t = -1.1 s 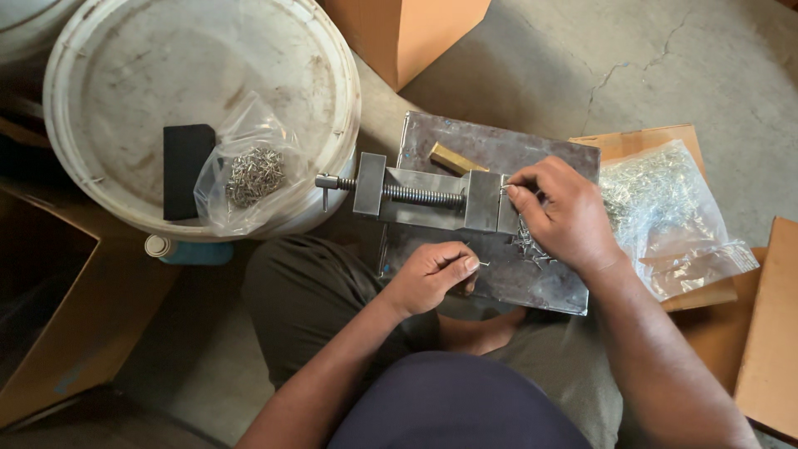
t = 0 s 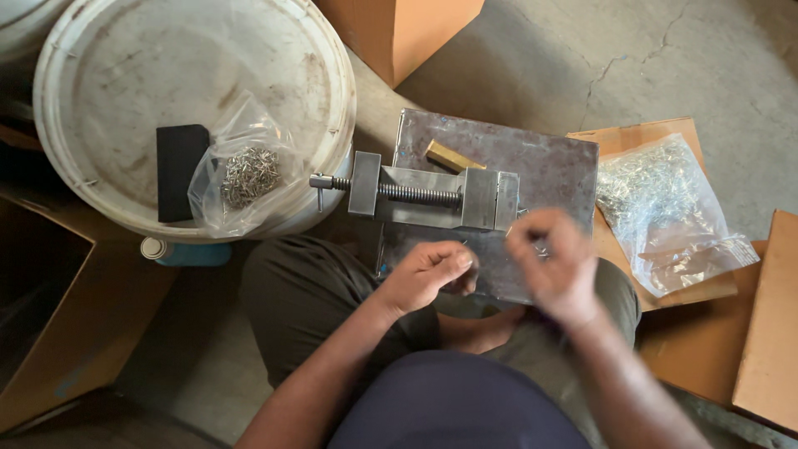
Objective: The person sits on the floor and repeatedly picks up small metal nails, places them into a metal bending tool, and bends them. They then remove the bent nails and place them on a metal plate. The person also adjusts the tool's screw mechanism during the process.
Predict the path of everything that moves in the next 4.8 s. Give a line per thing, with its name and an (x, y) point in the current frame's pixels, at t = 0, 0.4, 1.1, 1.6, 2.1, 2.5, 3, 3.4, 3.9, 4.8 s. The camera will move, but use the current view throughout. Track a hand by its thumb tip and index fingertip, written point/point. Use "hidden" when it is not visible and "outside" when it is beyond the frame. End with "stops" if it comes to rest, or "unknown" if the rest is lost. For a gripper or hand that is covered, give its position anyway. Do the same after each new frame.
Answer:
small metal nail: (500, 208) (508, 185) (503, 188) hidden hidden hidden hidden hidden hidden hidden
small metal nail: hidden hidden hidden hidden (539, 254) (542, 250) (530, 251) (498, 268) (515, 205) (498, 196)
left hand: (463, 258)/(473, 274) (475, 270)/(478, 275) (477, 271)/(480, 277) (469, 269)/(472, 271) (474, 278)/(472, 278) (499, 285)/(489, 281) (500, 277)/(488, 276) (498, 275)/(486, 282) (497, 280)/(493, 273) (496, 279)/(494, 269)
right hand: (512, 232)/(521, 226) (517, 187)/(520, 183) (513, 190)/(516, 182) (553, 216)/(554, 209) (558, 253)/(558, 243) (550, 257)/(554, 249) (538, 257)/(544, 254) (507, 267)/(512, 260) (523, 210)/(527, 204) (509, 205)/(506, 195)

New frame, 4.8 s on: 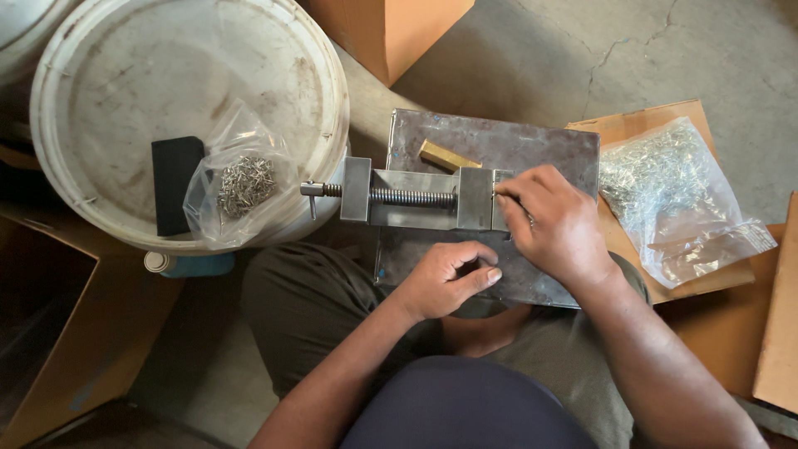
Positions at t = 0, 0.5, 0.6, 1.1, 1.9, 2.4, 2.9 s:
small metal nail: hidden (548, 248) (548, 248) (529, 251) (498, 263) stops
right hand: (507, 201)/(504, 190) (561, 246)/(562, 237) (557, 250)/(560, 243) (536, 257)/(538, 246) (511, 261)/(508, 261) (509, 264)/(508, 261) (507, 271)/(512, 264)

